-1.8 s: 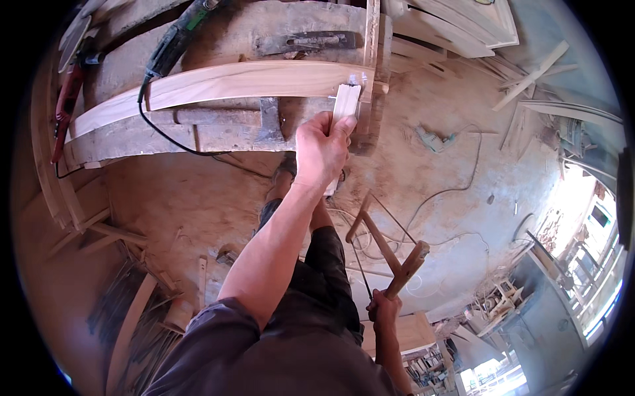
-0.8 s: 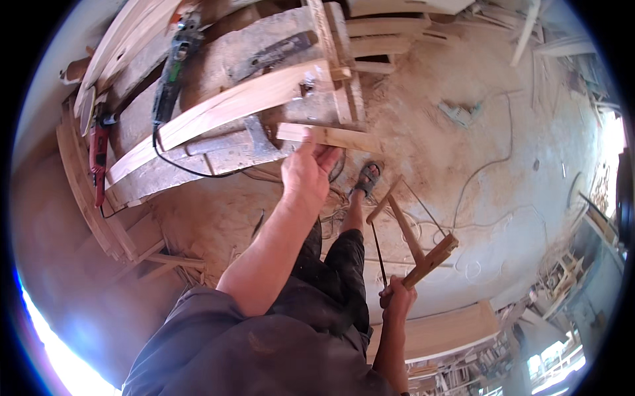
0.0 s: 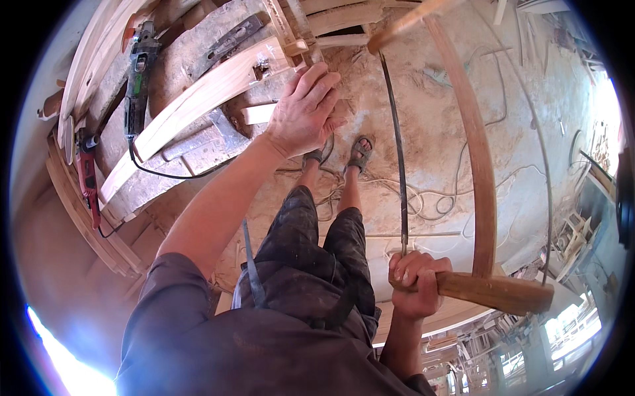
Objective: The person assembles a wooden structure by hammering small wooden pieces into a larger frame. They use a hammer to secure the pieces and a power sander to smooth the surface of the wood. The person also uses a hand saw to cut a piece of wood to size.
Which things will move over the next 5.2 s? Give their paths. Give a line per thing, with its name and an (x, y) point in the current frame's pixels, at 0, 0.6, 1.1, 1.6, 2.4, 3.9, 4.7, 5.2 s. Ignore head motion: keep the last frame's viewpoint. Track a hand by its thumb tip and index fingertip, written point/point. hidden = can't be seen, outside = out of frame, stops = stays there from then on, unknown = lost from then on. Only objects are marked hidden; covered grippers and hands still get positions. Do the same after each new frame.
wooden frame saw: (472, 148) (439, 157) (429, 160) (430, 131) (437, 162) (416, 99) (445, 149) (413, 93)
left hand: (338, 122)/(338, 94) (343, 105)/(336, 104) (339, 108)/(336, 105) (339, 114)/(340, 107) (341, 115)/(341, 109) (342, 116)/(338, 112) (337, 121)/(337, 117) (338, 127)/(338, 122)
right hand: (424, 268)/(424, 273) (384, 281)/(382, 281) (372, 266)/(376, 271) (378, 226)/(381, 237) (377, 261)/(384, 281) (365, 173)/(365, 182) (390, 264)/(396, 279) (367, 174)/(371, 185)

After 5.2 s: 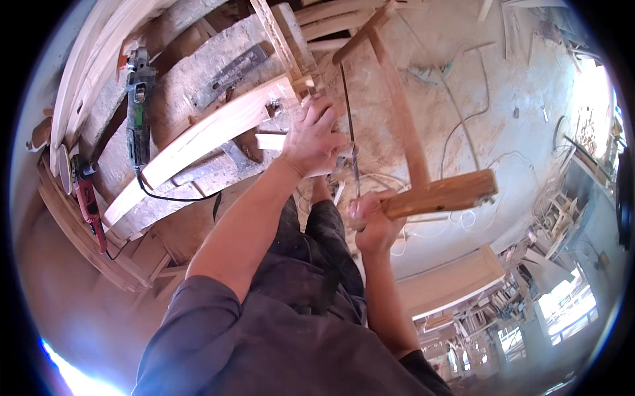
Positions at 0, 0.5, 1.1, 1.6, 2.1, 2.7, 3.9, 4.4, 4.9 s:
wooden frame saw: (405, 119) (435, 170) (427, 174) (405, 158) (387, 138) (338, 168) (300, 216) stops
short wooden strip: (301, 145) (304, 143) (304, 141) (301, 138) (297, 139) (319, 178) (288, 145) (340, 114) (337, 103)
left hand: (337, 148)/(338, 144) (337, 140)/(338, 136) (336, 128)/(334, 130) (335, 128)/(330, 130) (333, 132)/(334, 126) (333, 146)/(338, 142) (288, 151)/(294, 149) (307, 122)/(315, 117) (289, 112)/(305, 113)
right hand: (368, 195)/(371, 203) (397, 259)/(405, 267) (388, 259)/(393, 268) (372, 230)/(375, 240) (359, 189)/(361, 199) (345, 201)/(348, 195) (302, 154)/(306, 142) (345, 126)/(339, 131) (341, 105)/(339, 116)

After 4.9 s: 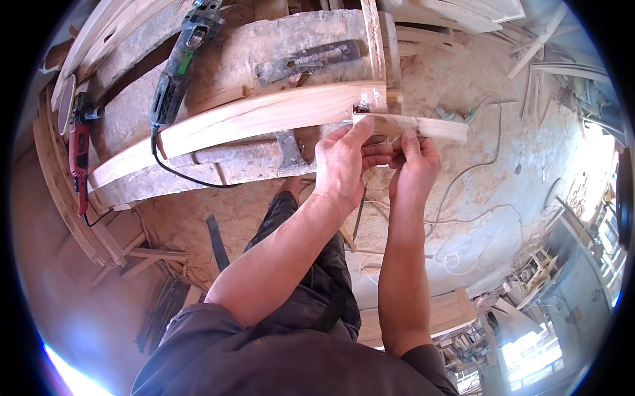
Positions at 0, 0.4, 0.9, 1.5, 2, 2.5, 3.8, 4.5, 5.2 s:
wooden frame saw: (351, 230) (351, 230) (351, 230) (357, 199) (367, 217) (438, 245) (477, 240) (481, 244) (491, 211)
short wooden strip: (411, 127) (411, 125) (392, 175) (367, 156) (356, 146) stops
left hand: (367, 120)/(378, 126) (366, 117)/(372, 129) (380, 159)/(383, 159) (390, 156)/(400, 152) (392, 147)/(393, 150) (393, 145)/(391, 146) (392, 144)/(394, 145) (388, 148)/(393, 145) (386, 152)/(390, 147)
right hand: (410, 129)/(404, 139) (410, 129)/(403, 139) (377, 193)/(372, 189) (348, 230)/(350, 218) (351, 248)/(360, 243) (411, 284)/(410, 288) (417, 299)/(413, 308) (424, 312)/(421, 320) (421, 263)/(422, 277)

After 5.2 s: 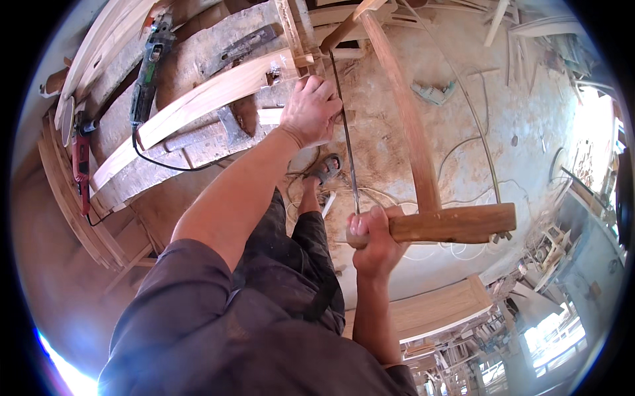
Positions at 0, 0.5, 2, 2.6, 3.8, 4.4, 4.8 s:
wooden frame saw: (413, 129) (411, 128) (411, 157) (407, 117) (398, 103) (373, 104) (405, 106)
left hand: (330, 117)/(332, 111) (333, 104)/(335, 99) (330, 103)/(333, 90) (330, 108)/(337, 94) (327, 102)/(340, 87) (330, 107)/(342, 89) (332, 110)/(343, 92)
right hand: (372, 220)/(376, 236) (375, 202)/(375, 216) (364, 233)/(369, 248) (362, 183)/(362, 194) (356, 172)/(358, 192) (340, 159)/(337, 169) (396, 139)/(401, 144)

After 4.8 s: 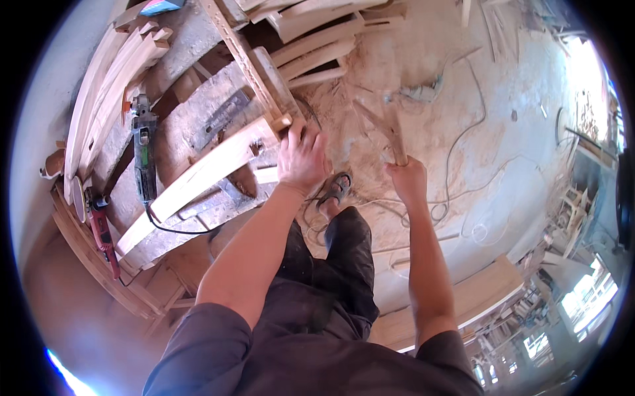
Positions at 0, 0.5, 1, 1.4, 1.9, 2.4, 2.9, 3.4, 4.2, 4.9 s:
wooden frame saw: (390, 129) (368, 48) hidden hidden hidden hidden hidden hidden hidden hidden
short wooden strip: (292, 172) (284, 173) (356, 163) (333, 174) hidden hidden hidden hidden hidden hidden
small wooden block: hidden hidden hidden hidden hidden (283, 242) (253, 312) (272, 282) (272, 146) (271, 149)
long curved notched plank: (192, 180) (192, 180) (192, 180) (192, 180) (192, 180) (192, 180) (192, 180) (192, 180) (180, 191) (185, 189)
left hand: (319, 155)/(324, 136) (319, 158)/(321, 135) (360, 213)/(353, 197) (323, 270)/(319, 264) (310, 288)/(303, 284) (305, 279)/(304, 275) (256, 315)/(250, 312) (236, 287)/(232, 281) (200, 147)/(202, 147) (202, 153)/(204, 147)
right hand: (387, 165)/(394, 167) (381, 51)/(372, 46) (377, 149)/(373, 148) (333, 182)/(332, 182) (311, 189)/(306, 189) (282, 244)/(279, 237) (253, 315)/(249, 302) (276, 286)/(276, 274) (276, 154)/(281, 150) (269, 149)/(278, 149)

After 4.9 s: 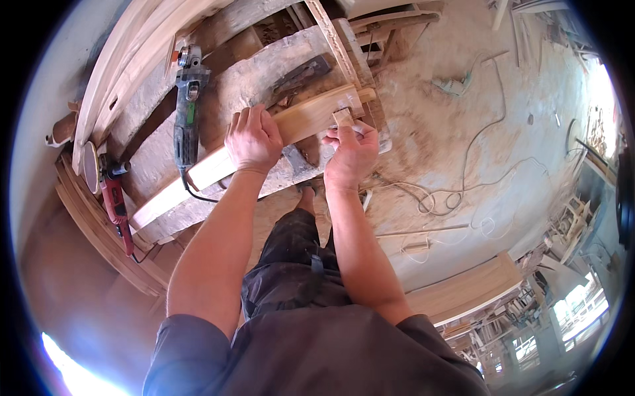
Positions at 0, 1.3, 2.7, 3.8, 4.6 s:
long curved notched plank: (238, 151) (240, 150) (241, 149) (221, 154) (178, 197)
left hand: (264, 114)/(264, 108) (265, 115)/(264, 109) (265, 113)/(264, 108) (287, 115)/(280, 113) (155, 171)/(159, 174)
right hand: (343, 119)/(350, 120) (351, 141)/(353, 130) (345, 122)/(343, 131) (348, 136)/(345, 148) (103, 127)/(96, 123)

